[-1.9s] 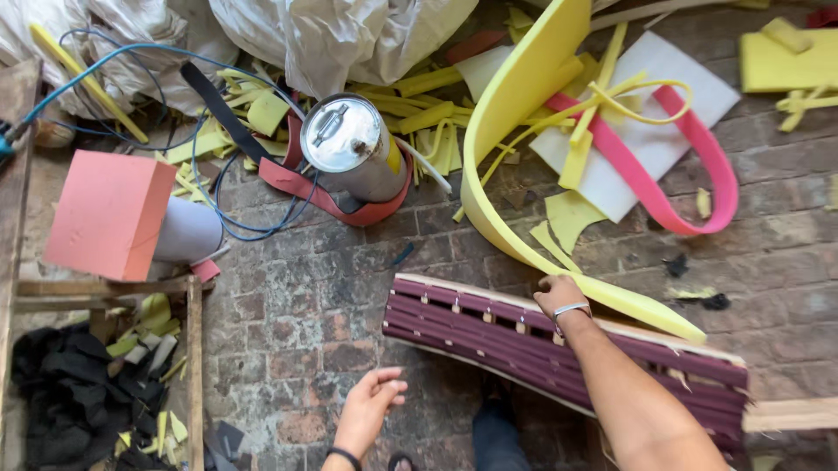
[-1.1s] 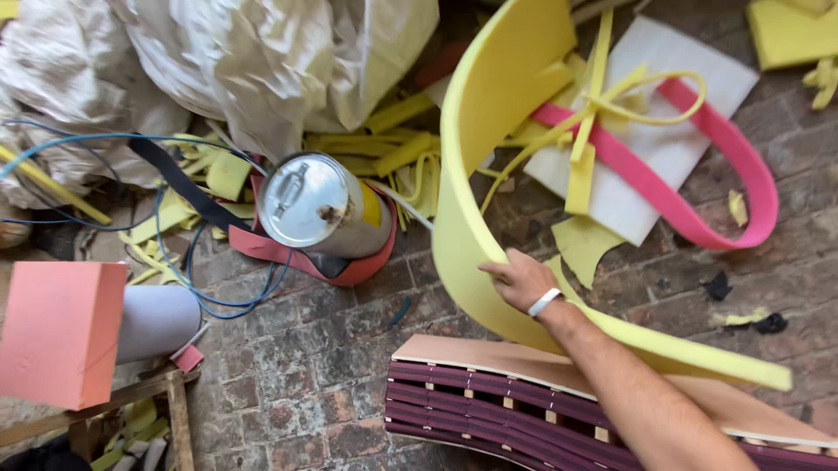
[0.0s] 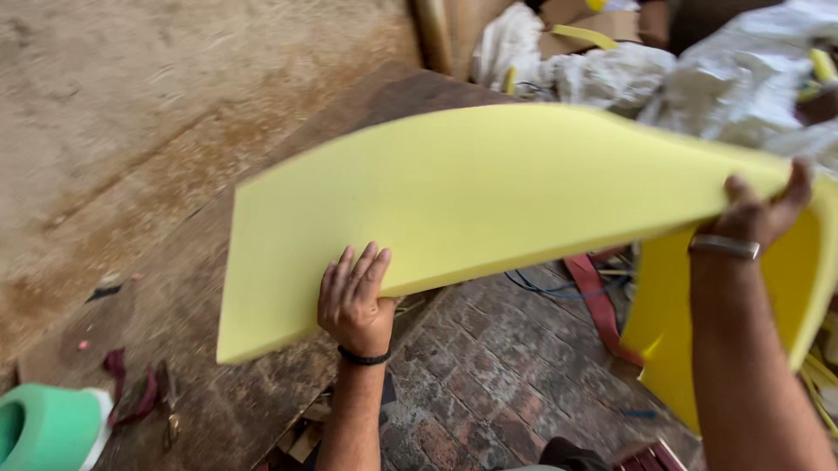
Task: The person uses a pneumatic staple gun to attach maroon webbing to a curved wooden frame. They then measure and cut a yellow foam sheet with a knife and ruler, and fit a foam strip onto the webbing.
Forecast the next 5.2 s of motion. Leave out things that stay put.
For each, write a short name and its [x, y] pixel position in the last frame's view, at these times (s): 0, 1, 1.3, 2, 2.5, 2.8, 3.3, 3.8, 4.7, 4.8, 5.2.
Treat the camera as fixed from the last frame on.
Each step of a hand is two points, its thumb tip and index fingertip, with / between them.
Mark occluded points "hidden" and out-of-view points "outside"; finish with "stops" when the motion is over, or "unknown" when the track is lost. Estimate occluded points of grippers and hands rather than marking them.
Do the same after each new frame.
long yellow foam sheet: [589, 177] [403, 187] [377, 230] [306, 324] stops
large metal scissors: [169, 406] [169, 406] [169, 406] [170, 398] [133, 355] [163, 347] stops
green foam-rimmed container: [50, 429] [50, 429] [50, 429] [50, 429] [50, 429] [50, 429] [68, 437] [78, 414] [36, 428] stops
maroon webbing strip: [131, 392] [131, 392] [131, 392] [131, 392] [131, 392] [131, 392] [131, 392] [131, 392] [131, 392] [131, 392] [175, 392]
left hand: [390, 277]/[384, 252] [328, 371]/[295, 358] [295, 399]/[273, 387] [196, 420]/[169, 423] [151, 363]/[143, 366] [95, 419]/[67, 421] [118, 451]/[93, 440] [84, 410]/[97, 421] outside outside outside
right hand: [729, 182]/[805, 152] [425, 224]/[436, 208] [422, 265]/[425, 259] [277, 378]/[281, 371] [278, 388]/[287, 373] [279, 390]/[290, 372] [299, 373]/[323, 348] [298, 370]/[327, 338] [140, 458]/[123, 465] [140, 459]/[130, 465] outside

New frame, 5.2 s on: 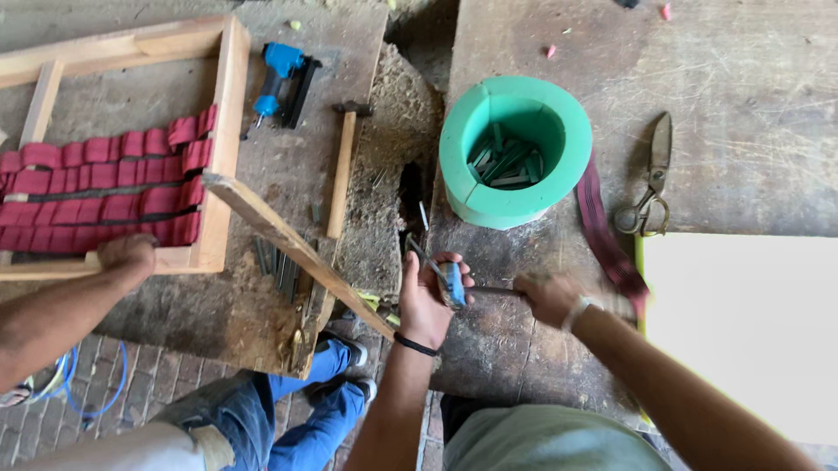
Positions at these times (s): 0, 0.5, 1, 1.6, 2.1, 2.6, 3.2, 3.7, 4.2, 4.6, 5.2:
tape measure: [452, 284] [543, 307] [621, 369] [733, 454] outside outside outside outside outside outside outside
long flat metal blade: [504, 292] [737, 269] [781, 337] stops
left hand: [411, 257]/[452, 262] [531, 278]/[557, 277] [596, 340]/[619, 342] [745, 441]/[739, 416] outside outside outside outside outside outside outside
right hand: [521, 293]/[521, 294] [761, 265]/[760, 260] [797, 322]/[752, 314] outside/[720, 412] outside outside outside outside outside outside outside

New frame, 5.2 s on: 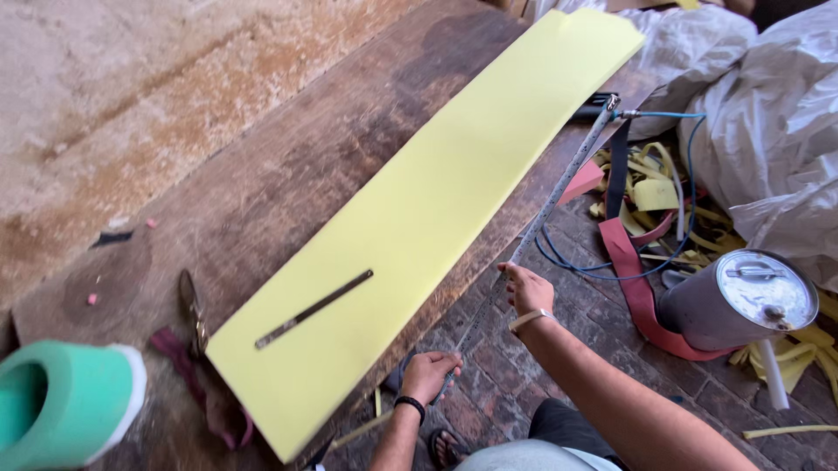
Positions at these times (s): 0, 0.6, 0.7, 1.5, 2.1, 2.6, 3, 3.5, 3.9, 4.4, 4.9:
tape measure: [441, 381] [437, 283] [442, 271] [437, 254] [371, 329] [278, 405] [234, 399] [253, 373] [200, 396] [209, 397] [224, 387]
long flat metal blade: [314, 309] [314, 309] [314, 309] [314, 309] [314, 309] [288, 307] [371, 317] [284, 288] [290, 244] [303, 222] [242, 313]
blue pneumatic staple gun: [596, 107] [596, 107] [596, 107] [650, 110] [452, 103] [418, 112] hidden hidden hidden hidden hidden
left hand: [453, 358]/[456, 371] [447, 261]/[450, 266] [449, 249]/[452, 256] [440, 233]/[443, 239] [364, 302]/[367, 309] [282, 373]/[283, 377] [247, 383]/[248, 383] [266, 365]/[269, 359] [215, 384]/[217, 379] [223, 384]/[224, 382] [237, 371]/[237, 368]
right hand: [510, 266]/[501, 267] [565, 159]/[573, 136] [561, 146]/[565, 124] [652, 131]/[655, 121] [455, 136]/[448, 108] [330, 300]/[315, 281] [416, 305]/[410, 300] [322, 301]/[336, 294] [325, 263]/[340, 259] [339, 241]/[346, 236] [268, 325]/[281, 315]

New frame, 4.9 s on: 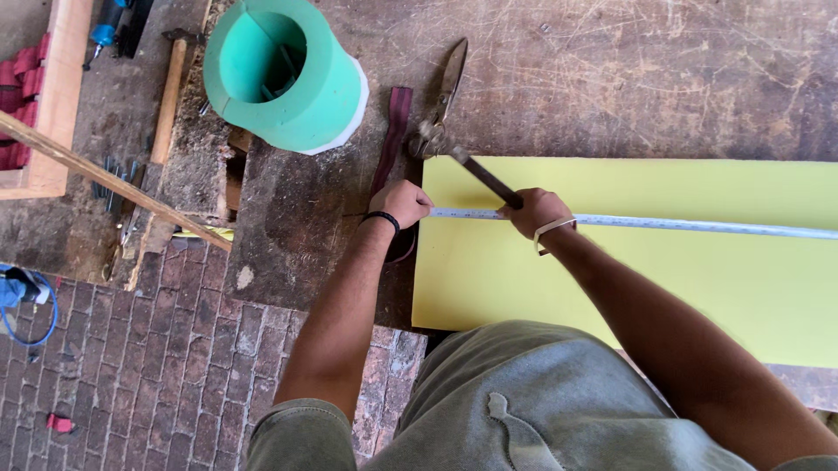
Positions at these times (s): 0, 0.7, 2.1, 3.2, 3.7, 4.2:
tape measure: [410, 211] [393, 206] [403, 203] hidden hidden hidden
long flat metal blade: [487, 178] [507, 155] [688, 221] outside outside outside
right hand: [493, 210]/[508, 206] [521, 207]/[539, 205] [707, 230]/[688, 230] outside outside outside

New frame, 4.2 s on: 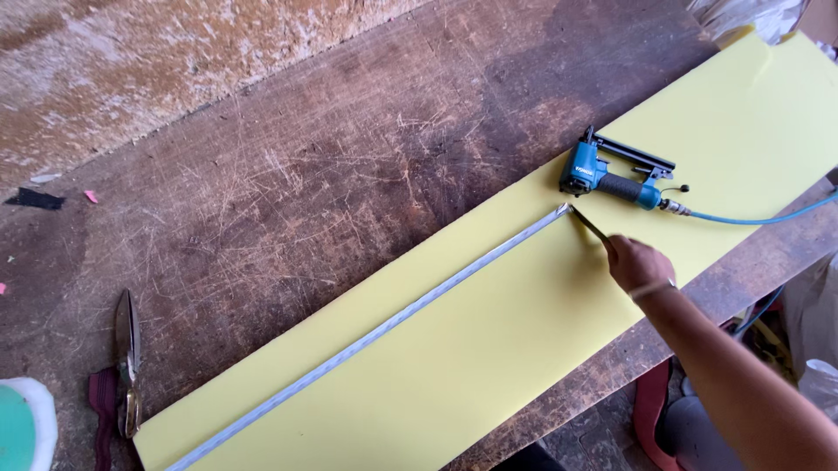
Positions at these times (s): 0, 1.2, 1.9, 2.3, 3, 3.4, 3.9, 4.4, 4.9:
long flat metal blade: [592, 229] [604, 169] [547, 190] [528, 172] [520, 172] [564, 238] [650, 326] [617, 178] [566, 162]
blue pneumatic staple gun: [615, 173] [615, 173] [615, 173] [615, 173] [615, 173] [615, 173] [615, 173] [615, 173] [610, 139]
left hand: [207, 463]/[204, 459] [468, 286]/[452, 273] [545, 235]/[518, 220] [558, 256]/[528, 229] [558, 252]/[527, 226] [555, 250]/[524, 223] [570, 296]/[533, 258] [566, 309]/[530, 275] [653, 291]/[621, 233]
right hand: [609, 245]/[613, 248] [603, 193]/[614, 171] [584, 249]/[577, 223] [563, 225]/[552, 199] [555, 221]/[547, 198] [604, 285]/[589, 262] [704, 407]/[693, 363] [661, 214]/[658, 194] [621, 171]/[618, 154]

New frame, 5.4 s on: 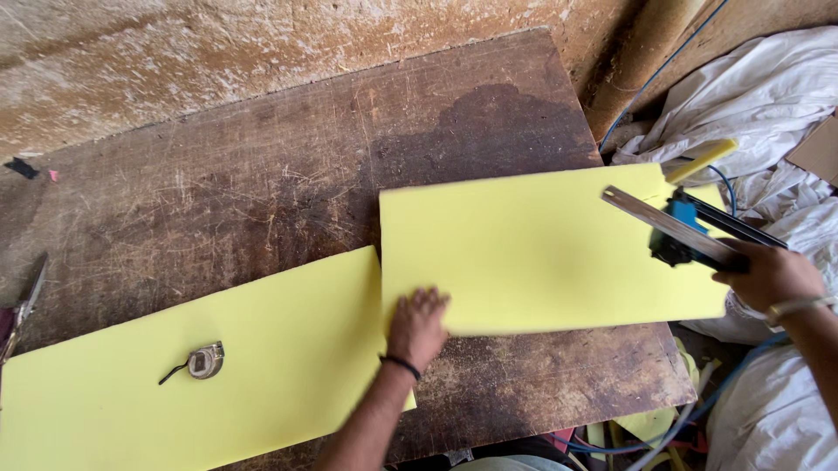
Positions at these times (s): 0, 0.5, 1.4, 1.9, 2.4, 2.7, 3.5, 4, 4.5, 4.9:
notched yellow foam piece: [550, 251] [327, 200] [217, 336] [266, 342] [243, 343] [228, 346] [122, 459] outside outside outside
long flat metal blade: [670, 226] [558, 264] [407, 282] [413, 289] [416, 289] [428, 283] [318, 294] [97, 436] [53, 467] outside
blue pneumatic staple gun: [704, 235] [585, 262] [483, 274] [483, 274] [483, 274] [483, 274] [483, 274] hidden hidden hidden
left hand: [436, 326]/[445, 294] [194, 291]/[207, 263] outside/[32, 460] outside/[103, 455] [110, 443]/[139, 433] [136, 425]/[149, 415] outside outside outside outside
right hand: [711, 273]/[722, 243] [596, 301]/[598, 270] [395, 297]/[411, 299] [403, 326]/[419, 322] [391, 328]/[405, 323] [402, 326]/[409, 329] [315, 349]/[322, 340] outside outside outside

